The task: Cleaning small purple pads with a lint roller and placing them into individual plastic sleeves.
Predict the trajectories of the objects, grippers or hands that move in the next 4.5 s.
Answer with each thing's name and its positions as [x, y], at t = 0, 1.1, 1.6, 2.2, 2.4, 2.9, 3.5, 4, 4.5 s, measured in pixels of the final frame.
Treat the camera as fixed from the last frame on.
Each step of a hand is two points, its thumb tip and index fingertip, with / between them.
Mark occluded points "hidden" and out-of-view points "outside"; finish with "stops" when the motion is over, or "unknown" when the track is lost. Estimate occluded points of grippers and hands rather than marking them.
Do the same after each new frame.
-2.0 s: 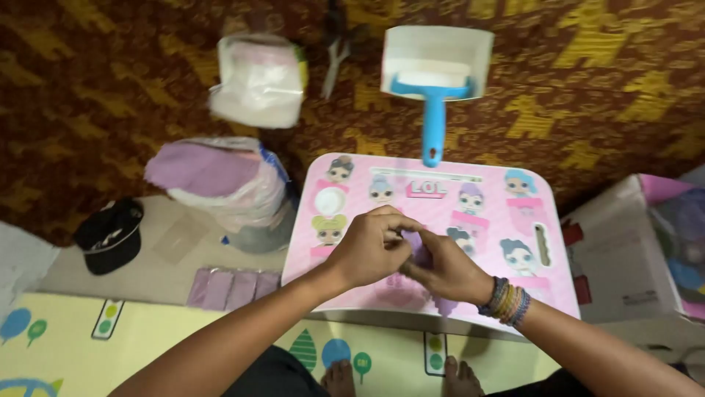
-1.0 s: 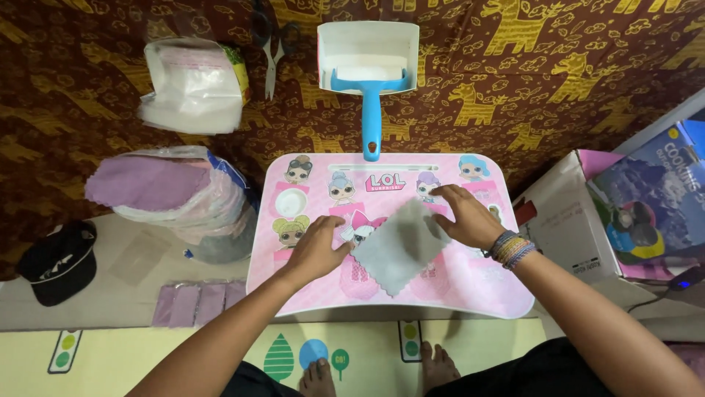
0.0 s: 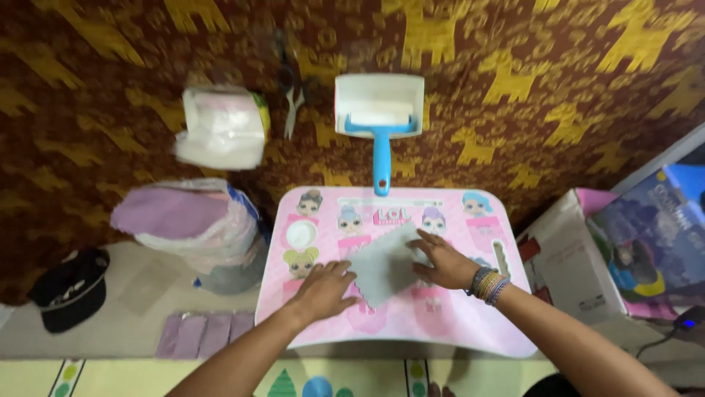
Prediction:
blue lint roller: [381, 137] [436, 243] [436, 262] [411, 235] [427, 250] [423, 283] [389, 247] [425, 290] [378, 269]
left hand: [355, 301]/[353, 277] [369, 334]/[374, 309] [371, 345]/[374, 326] [371, 345]/[373, 327] [371, 346]/[372, 328] [371, 349]/[375, 329] [369, 348]/[374, 330] [364, 351]/[367, 333] [360, 358]/[354, 346]
right hand: [413, 267]/[407, 245] [452, 265]/[447, 267] [444, 270]/[449, 280] [416, 235]/[418, 246] [436, 253]/[435, 265] [430, 289]/[433, 299] [391, 250]/[393, 260] [433, 295]/[435, 307] [383, 276]/[385, 286]

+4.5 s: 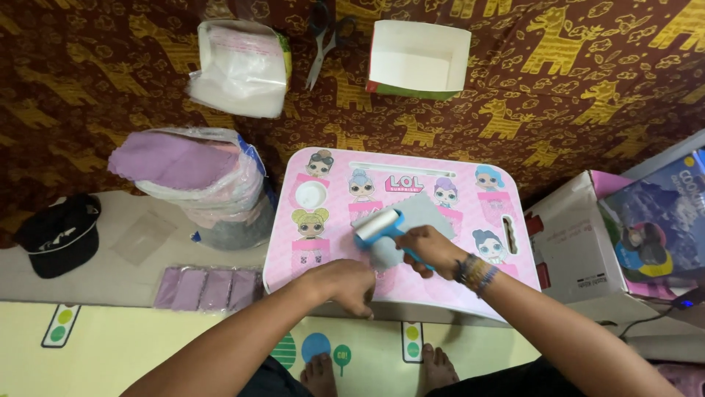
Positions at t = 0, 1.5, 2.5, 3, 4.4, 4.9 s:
blue lint roller: [391, 234] [395, 214] [417, 214] [442, 239] [481, 168] [426, 81]
left hand: [372, 318]/[364, 306] [378, 310]/[373, 294] [377, 307]/[379, 289] [377, 303]/[379, 288] [380, 296]/[380, 285] [383, 298]/[380, 285]
right hand: [398, 242]/[397, 251] [397, 218]/[399, 228] [423, 219]/[422, 228] [453, 245]/[455, 255] [487, 172]/[482, 179] [428, 106]/[423, 113]

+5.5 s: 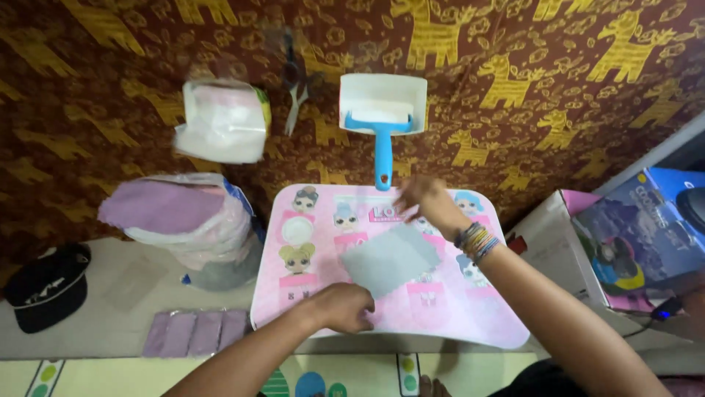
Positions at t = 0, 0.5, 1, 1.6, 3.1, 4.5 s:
purple and grey cloth pad: [390, 260] [393, 260] [386, 268] [375, 267] [377, 276] [376, 276]
left hand: [370, 325]/[372, 312] [359, 301]/[356, 279] [383, 340]/[395, 314] [358, 269]/[349, 253] [356, 284]/[354, 270] [356, 287]/[353, 270]
right hand: [406, 184]/[397, 193] [427, 282]/[424, 265] [417, 256]/[411, 249] [402, 264]/[394, 243] [396, 279]/[393, 271] [397, 278]/[394, 272]

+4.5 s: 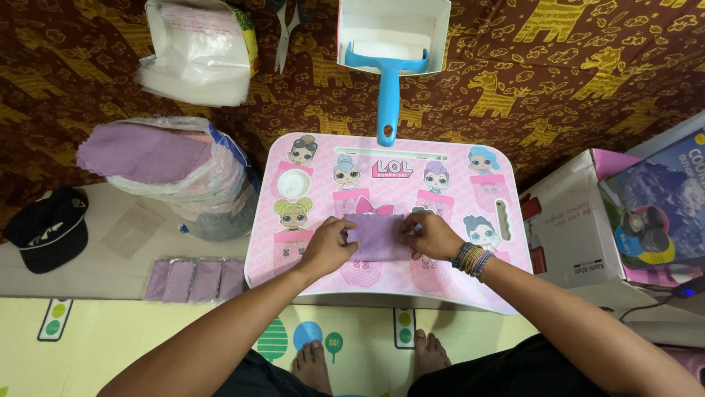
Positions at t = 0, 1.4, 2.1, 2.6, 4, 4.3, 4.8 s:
purple and grey cloth pad: [379, 237] [387, 218] stops
blue lint roller: [389, 73] [389, 73] [389, 73] [416, 91] [419, 238] [413, 225] [409, 198]
left hand: [357, 247]/[355, 228] [364, 259]/[365, 236] [374, 270]/[373, 239] [377, 269]/[373, 234] [378, 284]/[380, 255] [374, 288]/[377, 260] [378, 291]/[381, 257]
right hand: [401, 240]/[399, 233] [391, 232]/[401, 198] [402, 97]/[373, 123] [432, 152]/[411, 145] [420, 242]/[412, 253] [410, 228]/[402, 240] [405, 201]/[401, 210]

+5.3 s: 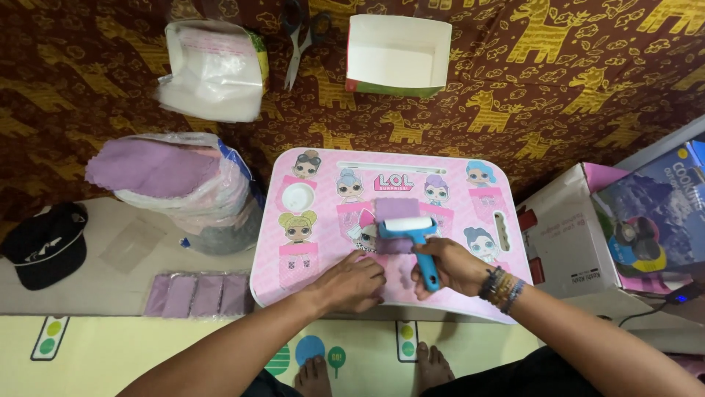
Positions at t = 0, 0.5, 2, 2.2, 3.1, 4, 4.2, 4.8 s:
purple and grey cloth pad: [398, 224] [398, 224] [398, 224] [398, 224] [398, 224] [398, 224] [398, 224] [391, 252]
blue lint roller: [416, 238] [410, 223] [432, 239] [423, 223] [440, 190] [402, 92] stops
left hand: [378, 302]/[380, 284] [381, 302]/[383, 270] [380, 297]/[383, 266] [381, 297]/[383, 268] stops
right hand: [414, 246]/[412, 256] [416, 225]/[415, 234] [440, 243]/[438, 255] [426, 226]/[426, 237] [442, 181]/[432, 196] [411, 92]/[391, 123] [425, 130]/[406, 148] [398, 317]/[395, 260]

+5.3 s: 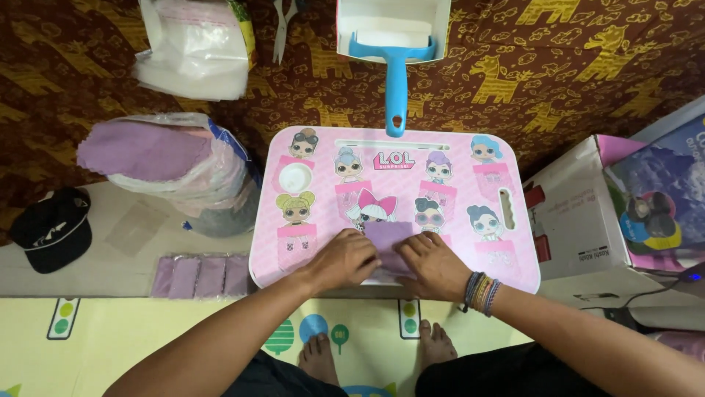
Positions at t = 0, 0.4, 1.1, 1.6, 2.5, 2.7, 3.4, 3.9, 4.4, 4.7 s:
purple and grey cloth pad: [389, 245] [387, 239] [388, 238] [388, 238] [385, 239] [383, 234] [388, 214] stops
blue lint roller: [395, 62] [395, 62] [395, 62] [395, 62] [395, 62] [395, 62] [395, 62] [395, 62] [403, 49] [426, 160]
left hand: [379, 265]/[373, 260] [377, 263]/[381, 230] [373, 246]/[367, 214] [373, 247]/[365, 212] [371, 248]/[367, 220] [374, 252]/[368, 234] [376, 257]/[377, 230] [381, 259]/[379, 231] [377, 261]/[379, 227] [364, 250]/[353, 211]
right hand: [396, 282]/[399, 254] [408, 248]/[407, 235] [410, 251]/[410, 226] [411, 248]/[410, 233] [409, 242]/[404, 238] [404, 238]/[400, 225] [392, 235]/[393, 201] [417, 134]/[392, 130] [414, 86]/[400, 86] [454, 171]/[450, 180]

